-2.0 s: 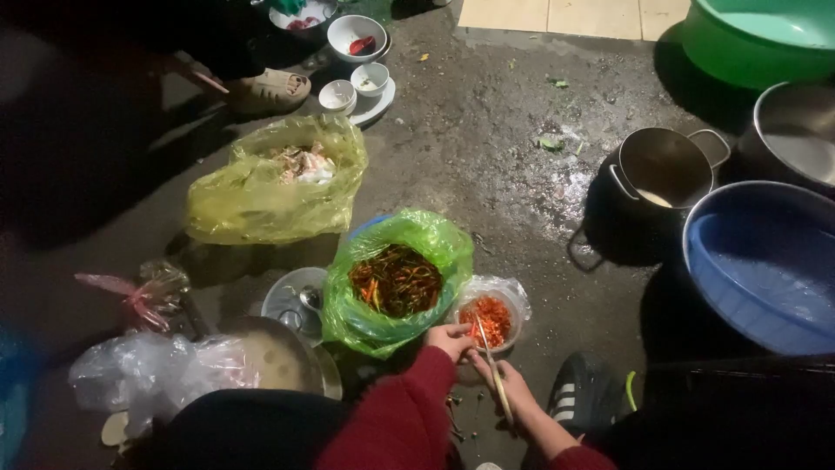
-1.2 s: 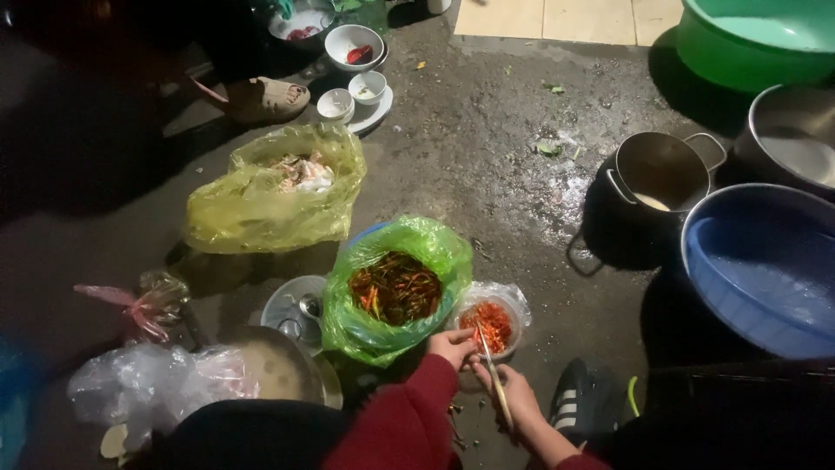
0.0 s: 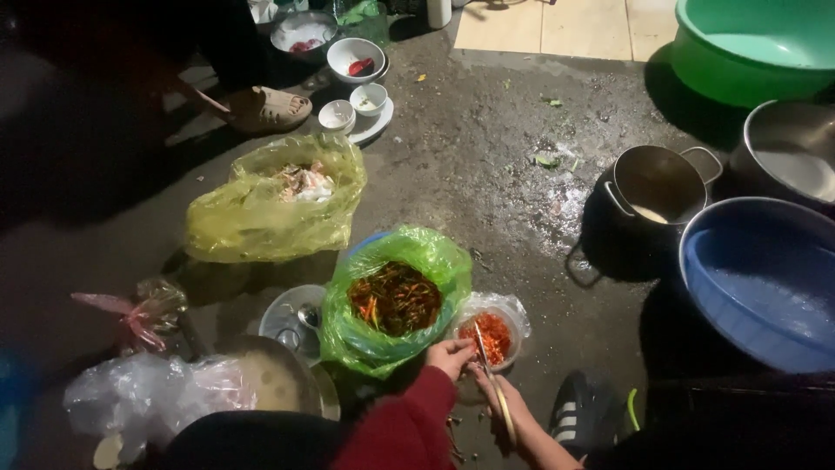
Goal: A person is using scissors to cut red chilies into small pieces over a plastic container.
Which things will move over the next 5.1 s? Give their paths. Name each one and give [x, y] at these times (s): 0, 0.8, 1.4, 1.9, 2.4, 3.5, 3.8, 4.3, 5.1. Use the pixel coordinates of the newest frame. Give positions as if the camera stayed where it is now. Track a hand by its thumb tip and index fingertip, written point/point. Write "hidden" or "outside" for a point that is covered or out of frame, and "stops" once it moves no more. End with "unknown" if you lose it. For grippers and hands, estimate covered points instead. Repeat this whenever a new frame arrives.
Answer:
right hand: [477, 368]/[475, 377] [477, 376]/[480, 393] [469, 378]/[481, 391] [473, 386]/[491, 402] [477, 371]/[482, 393] [465, 389]/[492, 401] [476, 386]/[490, 401] [473, 376]/[483, 395] [465, 385]/[488, 401]

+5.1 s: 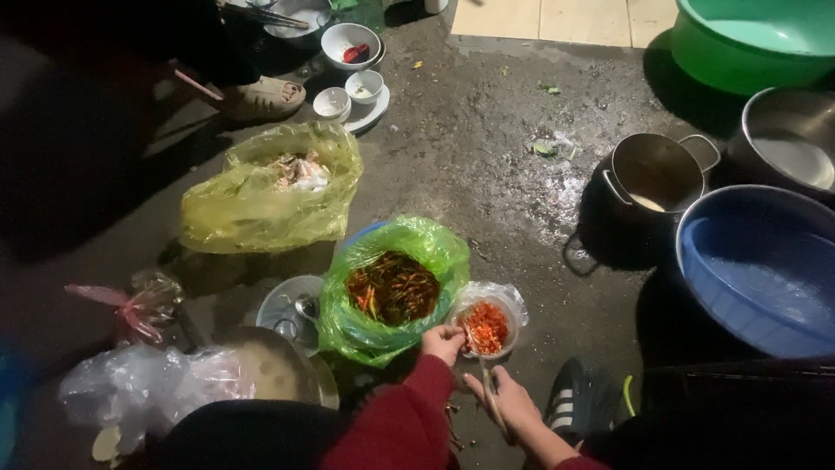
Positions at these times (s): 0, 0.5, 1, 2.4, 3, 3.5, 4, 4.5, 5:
scissors with cream handles: [485, 376] [488, 372] [488, 370] [487, 375] [488, 371] [485, 374] [485, 371] [497, 364] [514, 359]
left hand: [462, 336]/[462, 333] [467, 332]/[466, 329] [467, 333]/[465, 331] [463, 334]/[462, 331] [457, 332]/[448, 321] [460, 335]/[448, 321] [460, 335]/[451, 317] [448, 366]/[448, 356] [471, 334]/[450, 330]
right hand: [464, 376]/[486, 391] [470, 371]/[480, 387] [473, 369]/[480, 382] [467, 370]/[486, 390] [471, 371]/[487, 390] [465, 370]/[480, 390] [467, 371]/[485, 393] [476, 367]/[498, 387] [499, 353]/[504, 369]

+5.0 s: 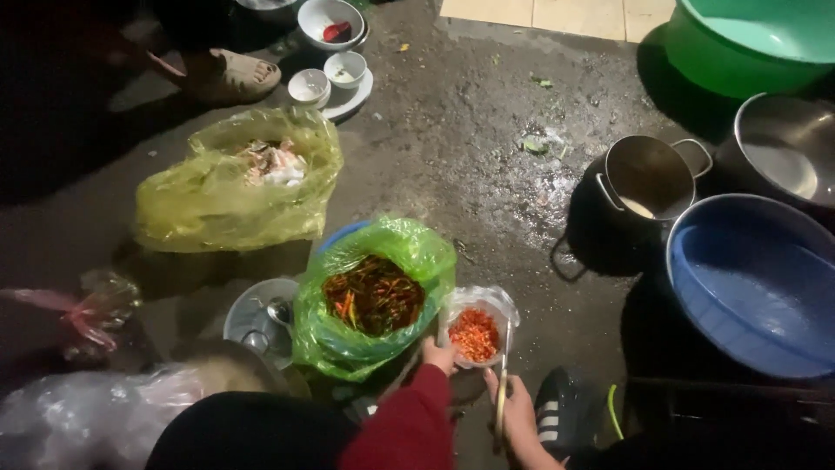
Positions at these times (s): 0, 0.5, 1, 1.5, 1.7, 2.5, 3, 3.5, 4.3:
scissors with cream handles: [502, 376] [545, 353] [547, 356] [535, 360] [518, 355] [510, 351] [507, 353] [510, 354] [498, 353]
clear plastic container of chopped chilies: [475, 333] [493, 311] [470, 302] [479, 350] [470, 350] stops
small bunch of red chilies: hidden hidden hidden hidden hidden hidden hidden [345, 292] [357, 304]
left hand: [457, 343]/[434, 336] [470, 328]/[469, 328] [445, 322]/[443, 319] [456, 359]/[448, 352] [450, 347]/[439, 350] [347, 293]/[345, 292] [361, 322]/[357, 321] [347, 294]/[344, 297] [350, 298]/[351, 301]
right hand: [487, 371]/[491, 385] [526, 349]/[520, 359] [521, 360]/[516, 363] [506, 365]/[506, 368] [490, 359]/[495, 360] [482, 365]/[490, 359] [480, 361]/[487, 360] [483, 365]/[488, 361] [474, 368]/[483, 361]

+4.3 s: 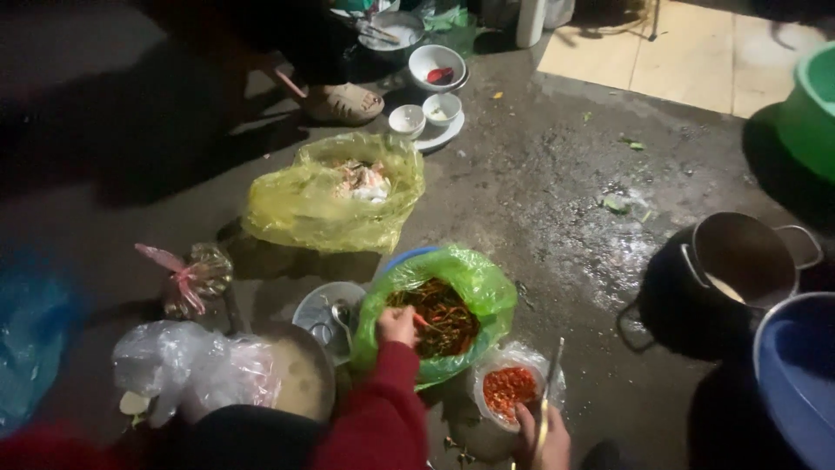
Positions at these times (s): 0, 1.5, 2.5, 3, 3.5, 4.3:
scissors with cream handles: [545, 399] [526, 431] [525, 437] [523, 438] [520, 443] [518, 443]
small bunch of red chilies: [416, 319] [505, 393] stops
left hand: [410, 311]/[411, 314] [506, 401]/[508, 389] [506, 399]/[505, 387] [505, 404]/[505, 392] [503, 400]/[502, 391] [499, 399]/[498, 391]
right hand: [518, 408]/[527, 405] [507, 417]/[500, 427] [506, 422]/[507, 431] [507, 428]/[509, 439] [499, 432]/[510, 426] [497, 437]/[517, 427]

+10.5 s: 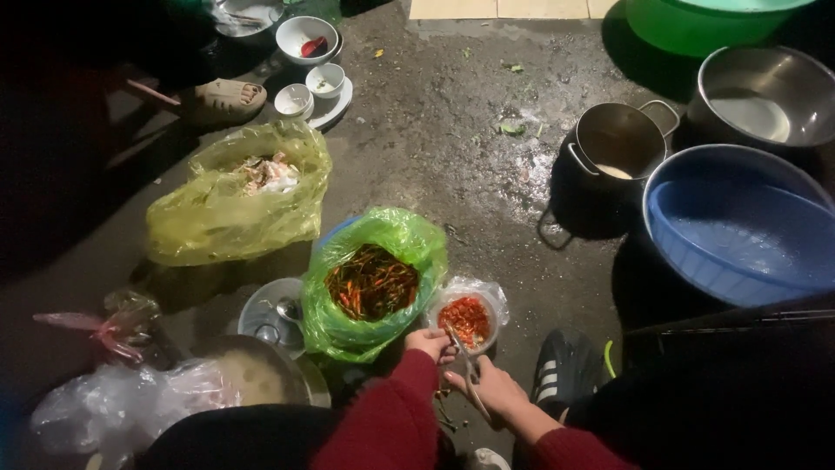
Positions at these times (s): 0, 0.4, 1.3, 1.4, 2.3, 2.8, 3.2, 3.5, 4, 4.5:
left hand: [449, 340]/[447, 334] [451, 339]/[449, 333] [449, 342]/[448, 337] [449, 342]/[449, 336] [447, 338]/[446, 335] [444, 337]/[445, 331] [445, 335]/[446, 332] [445, 333]/[446, 332] [444, 334]/[444, 332] [426, 340]/[419, 345]

